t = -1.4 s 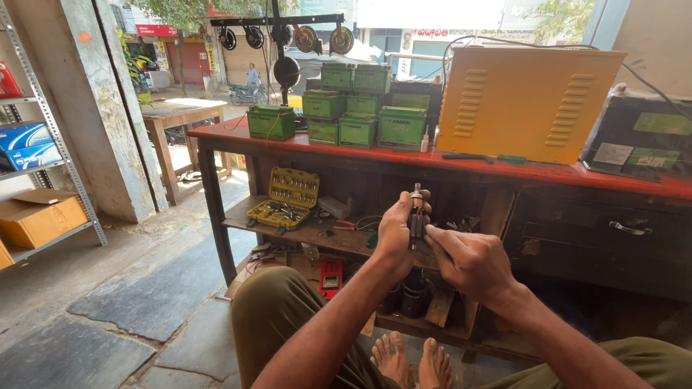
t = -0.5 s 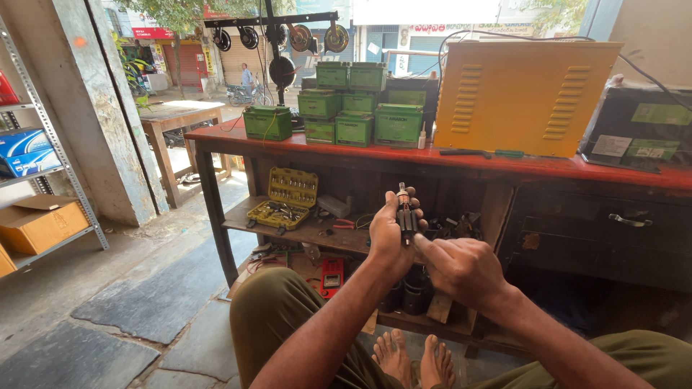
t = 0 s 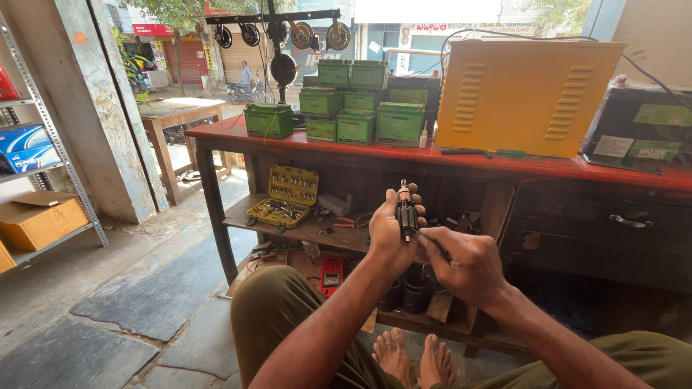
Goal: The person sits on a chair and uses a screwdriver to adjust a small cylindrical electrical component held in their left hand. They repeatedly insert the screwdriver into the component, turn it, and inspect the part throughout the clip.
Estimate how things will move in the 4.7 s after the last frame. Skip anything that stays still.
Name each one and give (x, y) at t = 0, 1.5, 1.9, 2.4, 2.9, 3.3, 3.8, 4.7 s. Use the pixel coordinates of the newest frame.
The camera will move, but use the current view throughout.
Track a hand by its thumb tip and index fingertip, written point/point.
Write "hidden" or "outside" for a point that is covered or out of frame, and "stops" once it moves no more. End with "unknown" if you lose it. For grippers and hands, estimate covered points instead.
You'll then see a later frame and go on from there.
small cylindrical motor armature: (407, 211) (435, 212) (439, 215) (426, 209) (406, 206) (400, 206) (399, 207) (416, 213)
small thin screwdriver: (435, 243) (463, 217) (466, 217) (447, 235) (428, 253) (420, 255) (414, 255) (451, 229)
left hand: (389, 190)/(413, 187) (426, 192)/(449, 196) (436, 197)/(447, 200) (414, 191)/(429, 195) (389, 182)/(411, 183) (382, 183)/(403, 182) (382, 185)/(403, 185) (402, 187)/(426, 188)
right hand: (422, 242)/(422, 234) (448, 213)/(447, 209) (450, 214)/(451, 208) (435, 233)/(433, 223) (424, 255)/(420, 240) (423, 260)/(418, 245) (421, 261)/(416, 248) (436, 228)/(433, 222)

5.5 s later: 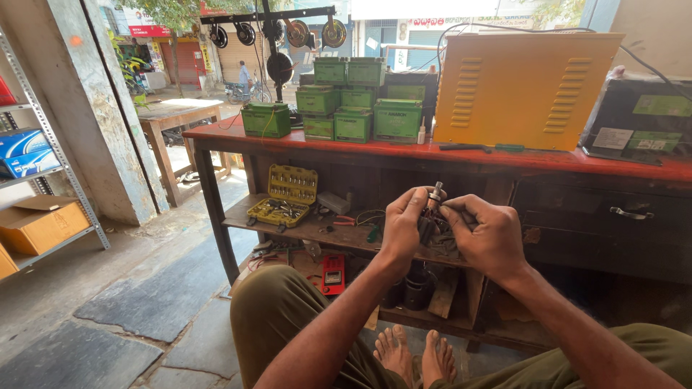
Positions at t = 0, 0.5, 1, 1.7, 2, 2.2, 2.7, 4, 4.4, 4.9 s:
small cylindrical motor armature: (429, 214) (439, 214) (420, 209) (398, 205) (394, 207) (392, 206) (417, 209) (413, 209) (427, 214) (435, 216)
small thin screwdriver: (460, 213) (465, 214) (446, 235) (419, 259) (418, 256) (422, 250) (449, 225) (453, 226) (457, 225) (462, 218)
left hand: (419, 189)/(442, 196) (433, 197)/(438, 198) (407, 188)/(424, 193) (379, 184)/(402, 182) (375, 185)/(397, 184) (373, 184)/(395, 182) (405, 183)/(430, 188) (396, 180)/(422, 186) (413, 185)/(437, 198) (425, 191)/(443, 206)
right hand: (443, 208)/(444, 205) (448, 214)/(445, 211) (433, 236)/(428, 227) (414, 261)/(410, 248) (416, 258)/(411, 245) (417, 252)/(412, 241) (435, 224)/(433, 219) (436, 224)/(434, 221) (440, 221)/(440, 214) (445, 215)/(447, 209)

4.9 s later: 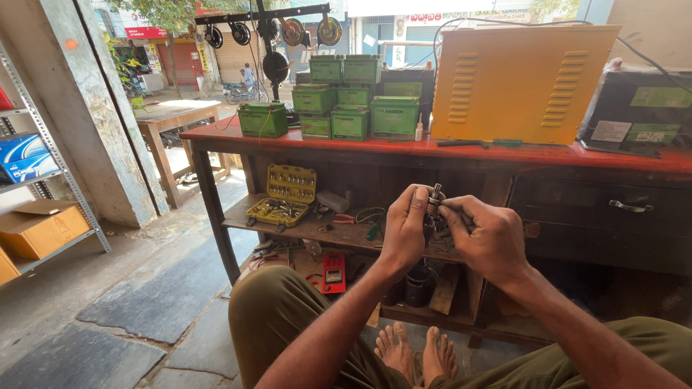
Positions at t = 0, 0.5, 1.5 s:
small cylindrical motor armature: (431, 213) (436, 211) (395, 207)
small thin screwdriver: (458, 214) (454, 217) (418, 262)
left hand: (421, 188)/(439, 202) (425, 191)/(437, 200) (375, 181)/(399, 184)
right hand: (441, 211)/(443, 205) (439, 216)/(443, 210) (411, 264)/(406, 251)

